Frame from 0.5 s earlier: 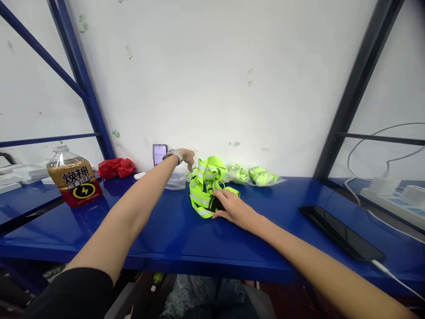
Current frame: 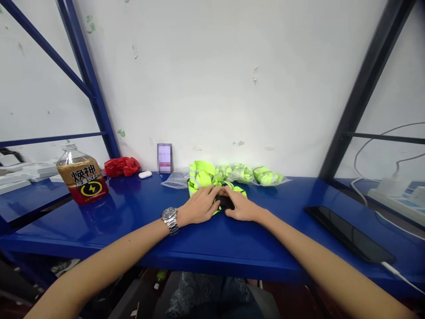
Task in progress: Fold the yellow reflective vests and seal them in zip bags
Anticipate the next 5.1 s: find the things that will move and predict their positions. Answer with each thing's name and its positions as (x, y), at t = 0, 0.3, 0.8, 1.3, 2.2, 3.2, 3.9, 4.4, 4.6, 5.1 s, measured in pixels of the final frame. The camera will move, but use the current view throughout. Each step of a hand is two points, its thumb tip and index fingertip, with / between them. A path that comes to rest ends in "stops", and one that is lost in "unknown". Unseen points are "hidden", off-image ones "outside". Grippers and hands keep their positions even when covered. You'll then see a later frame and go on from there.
left hand: (220, 202)/(224, 193) (218, 204)/(219, 193) (218, 204)/(219, 196) (221, 203)/(219, 191) (213, 204)/(216, 180) (210, 199)/(208, 174) (214, 200)/(211, 176) (214, 202)/(215, 179) (215, 203)/(215, 179) (217, 207)/(219, 183)
right hand: (228, 210)/(221, 198) (228, 209)/(223, 194) (227, 210)/(221, 196) (230, 210)/(224, 189) (229, 205)/(227, 188) (239, 197)/(238, 182) (236, 200)/(233, 183) (235, 202)/(231, 188) (235, 203)/(232, 191) (233, 205)/(229, 192)

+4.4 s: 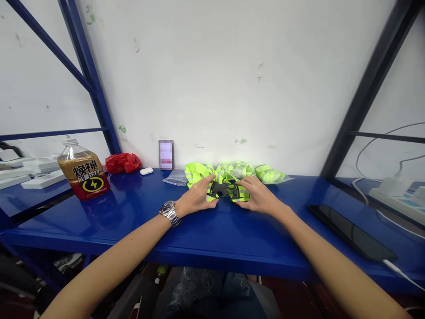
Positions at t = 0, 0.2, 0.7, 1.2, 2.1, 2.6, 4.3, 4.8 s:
left hand: (216, 200)/(217, 176) (217, 201)/(217, 177) (219, 204)/(221, 181) (221, 201)/(225, 182) (219, 170)/(220, 172) unknown
right hand: (237, 200)/(234, 186) (237, 201)/(234, 189) (235, 203)/(231, 190) (235, 203)/(232, 189) (238, 189)/(239, 178) (231, 176)/(223, 174) (220, 191)/(212, 194) (222, 190)/(237, 202)

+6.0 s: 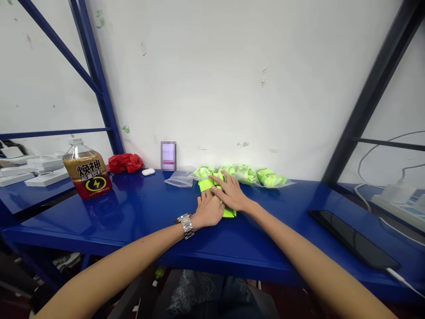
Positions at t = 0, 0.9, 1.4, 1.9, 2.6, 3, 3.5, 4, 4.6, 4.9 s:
left hand: (223, 201)/(220, 194) (224, 213)/(221, 210) (220, 206)/(217, 208) (217, 199)/(215, 200) (223, 214)/(224, 206) (224, 212)/(224, 206) (225, 207)/(225, 204) (222, 198)/(220, 201) (220, 196)/(217, 200) (220, 193)/(220, 194)
right hand: (214, 188)/(211, 177) (225, 222)/(213, 199) (227, 206)/(220, 206) (222, 197)/(234, 205) (222, 195)/(235, 203) (224, 214)/(225, 207) (231, 204)/(225, 201) (227, 194)/(229, 203) (222, 205)/(220, 194) (224, 207)/(223, 195)

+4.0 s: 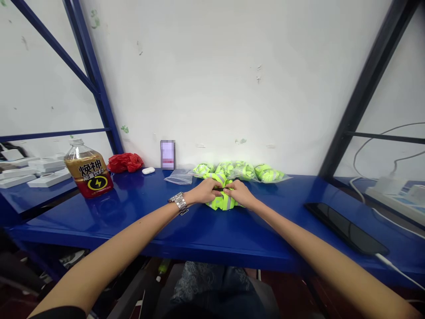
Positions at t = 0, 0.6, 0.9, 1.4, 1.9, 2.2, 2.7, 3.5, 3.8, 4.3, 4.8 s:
yellow reflective strap vest: (220, 194) (218, 190) (219, 190) (218, 191) (216, 197) (217, 194) (219, 192) (223, 202) (223, 199) (219, 196) (219, 194)
left hand: (221, 194)/(219, 196) (219, 192)/(217, 196) (219, 189)/(219, 190) (220, 198)/(215, 200) (220, 193)/(209, 201) (217, 191)/(207, 189) (223, 207)/(219, 196) (222, 194)/(212, 199) (220, 191)/(216, 191) (216, 187)/(216, 186) (215, 184)/(214, 191)
right hand: (226, 190)/(228, 198) (221, 200)/(219, 190) (222, 203)/(222, 191) (227, 190)/(227, 196) (224, 187)/(228, 185) (223, 194)/(226, 195) (225, 202)/(224, 192) (229, 194)/(228, 197) (225, 192)/(231, 198) (216, 202)/(221, 183) (220, 200)/(221, 192)

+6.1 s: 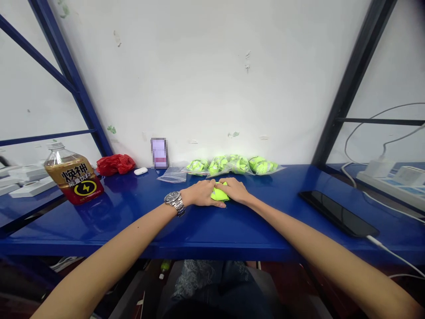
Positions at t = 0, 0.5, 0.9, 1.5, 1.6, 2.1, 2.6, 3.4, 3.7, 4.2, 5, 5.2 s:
yellow reflective strap vest: (219, 192) (217, 186) (217, 176) (221, 174) (221, 174) (225, 183) (227, 187) (226, 179) (224, 183) (222, 185) (222, 190) (222, 190)
clear plastic zip bag: (173, 175) (173, 175) (173, 175) (173, 175) (173, 175) (173, 175) (173, 175) (174, 177) (178, 193) (180, 187) (185, 195) (187, 194)
left hand: (226, 208)/(218, 191) (215, 197)/(212, 189) (218, 181)/(214, 175) (233, 183)/(224, 171) (232, 184)/(223, 172) (222, 184)/(228, 172) (223, 190)/(229, 171) (182, 185)/(176, 189) (202, 186)/(193, 192) (201, 184)/(198, 191) (213, 206)/(215, 172) (212, 204)/(214, 169)
right hand: (215, 183)/(218, 190) (217, 195)/(218, 189) (218, 178)/(215, 169) (230, 175)/(223, 164) (230, 171)/(220, 167) (221, 183)/(219, 179) (220, 185)/(219, 180) (224, 177)/(227, 175) (223, 180)/(224, 178) (220, 182)/(221, 183) (218, 188)/(217, 183) (216, 190)/(215, 183)

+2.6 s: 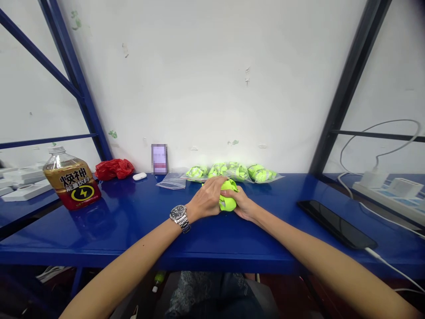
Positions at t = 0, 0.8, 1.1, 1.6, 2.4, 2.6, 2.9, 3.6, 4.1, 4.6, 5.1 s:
yellow reflective strap vest: (226, 195) (226, 187) (224, 191) (222, 193) (222, 198) (222, 198) (220, 197) (221, 193) (219, 191) (222, 190) (216, 189)
clear plastic zip bag: (172, 182) (174, 184) (177, 200) (180, 195) (185, 202) (188, 202) (189, 198) (195, 184) (197, 194) (202, 190) (195, 190)
left hand: (223, 198)/(229, 179) (182, 192)/(175, 195) (202, 194)/(193, 199) (201, 191)/(197, 198) (212, 214)/(215, 179) (211, 211)/(214, 176) (215, 203)/(221, 177) (213, 196)/(210, 201) (222, 199)/(222, 204) (225, 202)/(220, 201) (213, 196)/(212, 196)
right hand: (220, 193)/(219, 188) (224, 185)/(227, 183) (223, 188)/(224, 185) (220, 190)/(220, 190) (218, 196)/(217, 191) (216, 198)/(215, 191) (213, 196)/(215, 193) (217, 189)/(220, 181) (221, 189)/(225, 183) (222, 185)/(224, 181) (218, 194)/(220, 182)

